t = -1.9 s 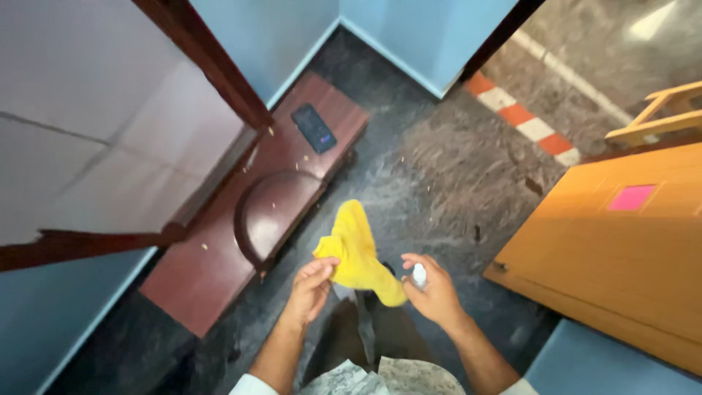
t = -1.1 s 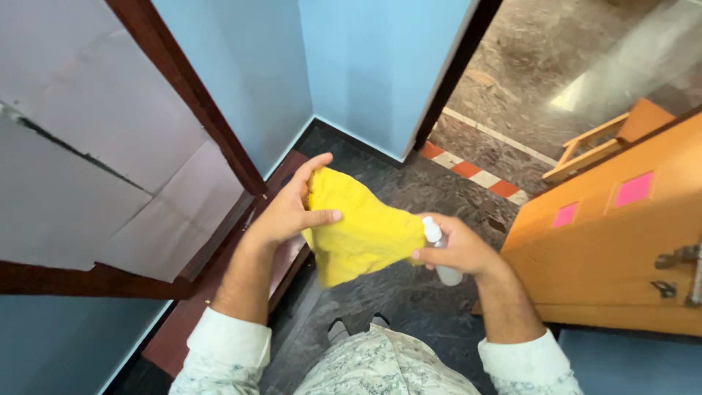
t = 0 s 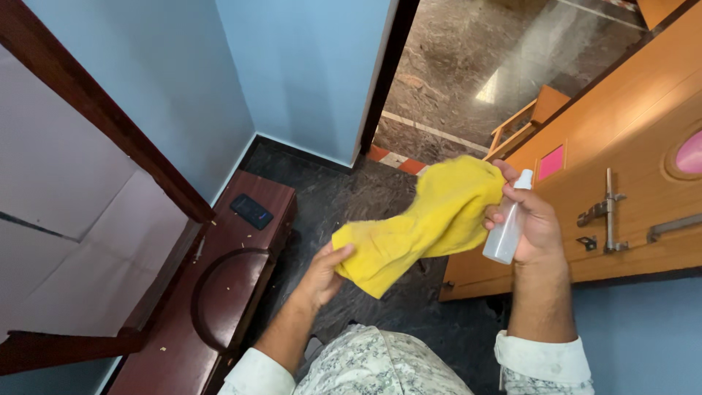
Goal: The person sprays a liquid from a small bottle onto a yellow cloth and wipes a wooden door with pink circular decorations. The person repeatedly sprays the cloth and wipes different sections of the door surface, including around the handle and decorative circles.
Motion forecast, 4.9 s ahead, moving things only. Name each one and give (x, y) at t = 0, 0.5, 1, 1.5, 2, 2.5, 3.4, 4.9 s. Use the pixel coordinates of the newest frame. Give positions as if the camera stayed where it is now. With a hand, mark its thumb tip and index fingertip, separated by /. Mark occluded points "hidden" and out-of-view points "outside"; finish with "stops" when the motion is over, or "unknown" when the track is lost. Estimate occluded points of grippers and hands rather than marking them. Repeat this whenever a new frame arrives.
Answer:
yellow cloth: (422, 225) (425, 215) (416, 224) (335, 225) (363, 219) (425, 178) (453, 107) (543, 121)
small clear spray bottle: (508, 222) (506, 232) (504, 235) (448, 304) (423, 250) (462, 194) (448, 122) (649, 186)
left hand: (351, 244)/(362, 231) (360, 248)/(329, 221) (346, 228)/(341, 203) (263, 208)/(304, 184) (287, 171)/(363, 169) (403, 182)/(400, 146) (440, 84)/(453, 96) (542, 95)/(551, 114)
right hand: (512, 190)/(497, 166) (505, 203)/(503, 181) (502, 206)/(491, 191) (427, 317)/(416, 300) (412, 233)/(411, 201) (452, 173)/(460, 161) (434, 115)/(456, 104) (658, 182)/(689, 187)

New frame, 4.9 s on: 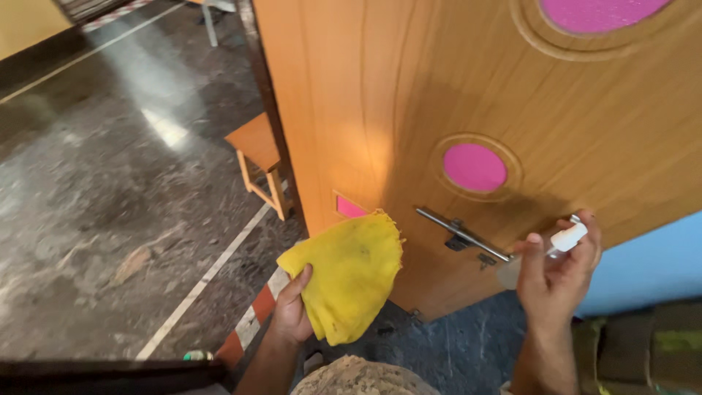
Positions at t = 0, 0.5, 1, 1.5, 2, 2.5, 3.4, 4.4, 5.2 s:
yellow cloth: (347, 274) (389, 232) (428, 211) (435, 208) (446, 202) (446, 195) (420, 245) (448, 222) (452, 196)
small clear spray bottle: (540, 255) (440, 291) (431, 334) (456, 331) (472, 326) (474, 327) (488, 330) outside outside
left hand: (307, 265)/(333, 248) (354, 204)/(391, 209) (399, 182)/(435, 192) (407, 177)/(443, 188) (415, 173)/(447, 182) (415, 169)/(447, 176) (390, 209)/(423, 215) (412, 202)/(448, 198) (409, 170)/(447, 167)
right hand: (534, 239)/(563, 220) (439, 267)/(459, 247) (455, 316)/(472, 288) (477, 310)/(497, 285) (494, 302)/(516, 275) (486, 303)/(513, 275) (501, 309)/(534, 272) (700, 179)/outside (697, 143)/outside

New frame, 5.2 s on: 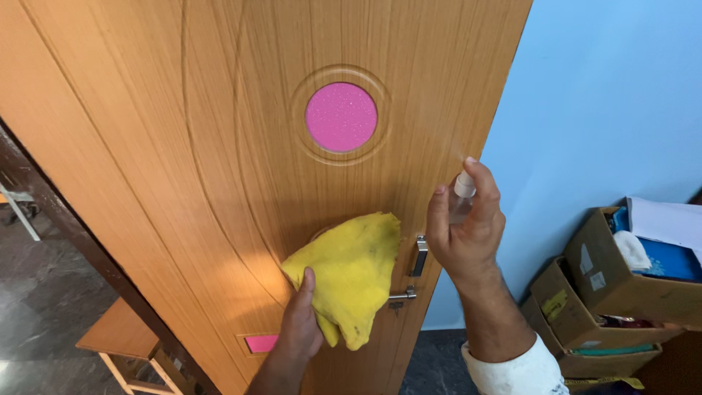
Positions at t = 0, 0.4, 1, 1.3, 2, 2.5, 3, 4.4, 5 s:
yellow cloth: (348, 274) (343, 287) (351, 285) (358, 286) (379, 294) (405, 342) (409, 337) (389, 328) (405, 344)
small clear spray bottle: (462, 199) (463, 207) (359, 343) (362, 359) (391, 338) (505, 266) (485, 276) (436, 346) (506, 278)
left hand: (306, 271)/(334, 255) (301, 276)/(332, 257) (303, 268)/(348, 254) (304, 269)/(347, 255) (349, 299)/(371, 288) (316, 291)/(335, 285) (348, 312)/(385, 300) (401, 322)/(408, 309) (356, 283)/(366, 268)
right hand: (443, 186)/(472, 159) (442, 196)/(476, 168) (337, 380)/(345, 309) (345, 371)/(346, 322) (365, 354)/(377, 300) (517, 290)/(497, 242) (484, 287)/(479, 261) (415, 348)/(432, 298) (513, 312)/(491, 257)

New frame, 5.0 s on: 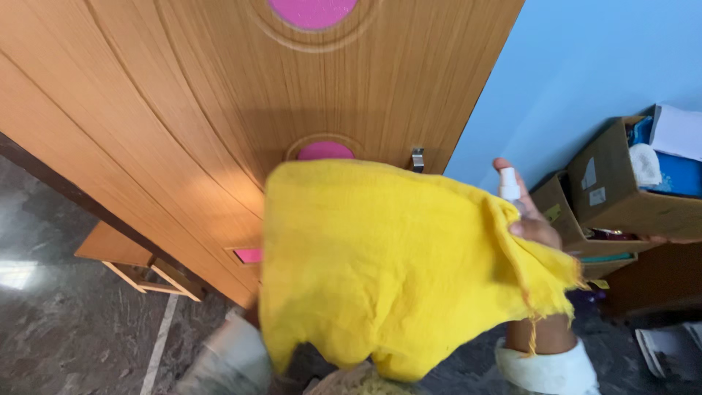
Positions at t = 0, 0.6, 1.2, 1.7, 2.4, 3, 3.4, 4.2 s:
yellow cloth: (389, 263) (358, 267) (380, 277) (395, 286) (315, 260) (351, 228) (256, 315) (300, 282)
small clear spray bottle: (511, 193) (488, 230) hidden hidden (422, 292) (477, 206) (361, 273) (371, 249)
left hand: (333, 200)/(348, 182) (352, 245)/(362, 240) (362, 226)/(357, 225) (338, 239)/(351, 237) (263, 205)/(264, 205) (272, 226)/(267, 216) (305, 238)/(297, 242) (302, 233)/(322, 231)
right hand: (514, 231)/(497, 168) (487, 258)/(467, 213) (392, 283)/(370, 267) (429, 272)/(388, 272) (411, 279)/(413, 245) (464, 219)/(467, 203) (337, 290)/(334, 248) (342, 254)/(343, 225)

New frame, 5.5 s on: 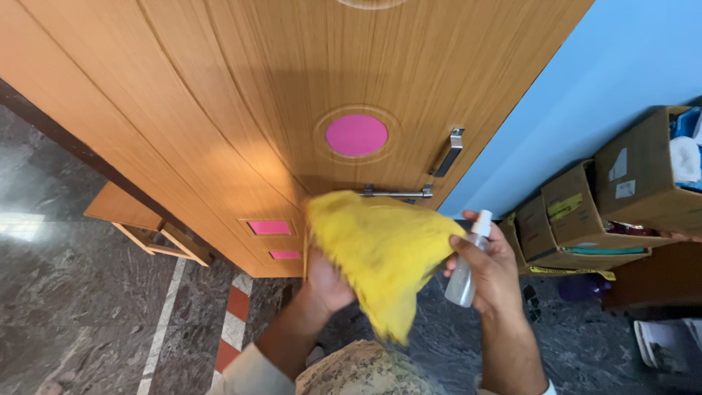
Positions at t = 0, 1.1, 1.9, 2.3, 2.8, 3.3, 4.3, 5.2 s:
yellow cloth: (378, 252) (361, 239) (361, 228) (360, 228) (361, 228) (363, 213) (382, 210) (374, 208)
small clear spray bottle: (467, 263) (406, 320) (433, 282) (446, 281) (438, 297) (459, 284) (480, 277) (467, 285)
left hand: (322, 222)/(376, 215) (343, 247)/(365, 229) (343, 239)/(361, 219) (342, 240)/(361, 215) (348, 238)/(364, 215) (350, 217)/(367, 204) (362, 199)/(386, 190) (341, 186)/(377, 181)
right hand: (454, 240)/(464, 214) (385, 320)/(403, 290) (409, 276)/(427, 249) (423, 271)/(445, 251) (413, 288)/(435, 268) (433, 279)/(457, 254) (451, 271)/(480, 247) (441, 276)/(468, 254)

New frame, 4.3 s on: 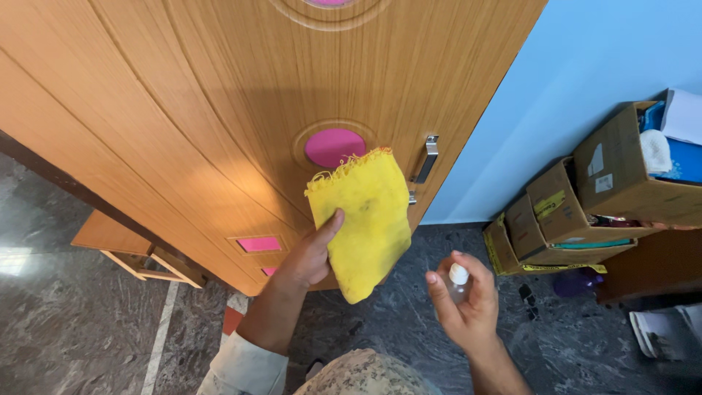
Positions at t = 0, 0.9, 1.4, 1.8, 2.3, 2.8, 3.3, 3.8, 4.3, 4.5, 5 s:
yellow cloth: (361, 223) (353, 221) (346, 222) (342, 222) (341, 220) (342, 223) (343, 222) (341, 220) (343, 231) (358, 290) (382, 294)
small clear spray bottle: (457, 283) (447, 292) (421, 290) (431, 272) (424, 274) (429, 273) (427, 292) (423, 301) (435, 279) (417, 243) (395, 234)
left hand: (340, 213)/(364, 203) (318, 202)/(355, 195) (311, 205)/(348, 197) (308, 205)/(346, 197) (309, 206)/(347, 197) (310, 208)/(348, 199) (307, 206)/(347, 199) (302, 204)/(344, 197) (295, 214)/(336, 203) (315, 243)/(353, 245) (370, 267)/(391, 245)
right hand: (430, 279)/(455, 253) (422, 285)/(445, 261) (398, 282)/(417, 258) (407, 263)/(430, 239) (397, 269)/(419, 241) (401, 263)/(425, 239) (402, 289)/(421, 261) (398, 293)/(418, 270) (434, 271)/(456, 235) (407, 248)/(405, 232) (397, 244)/(389, 232)

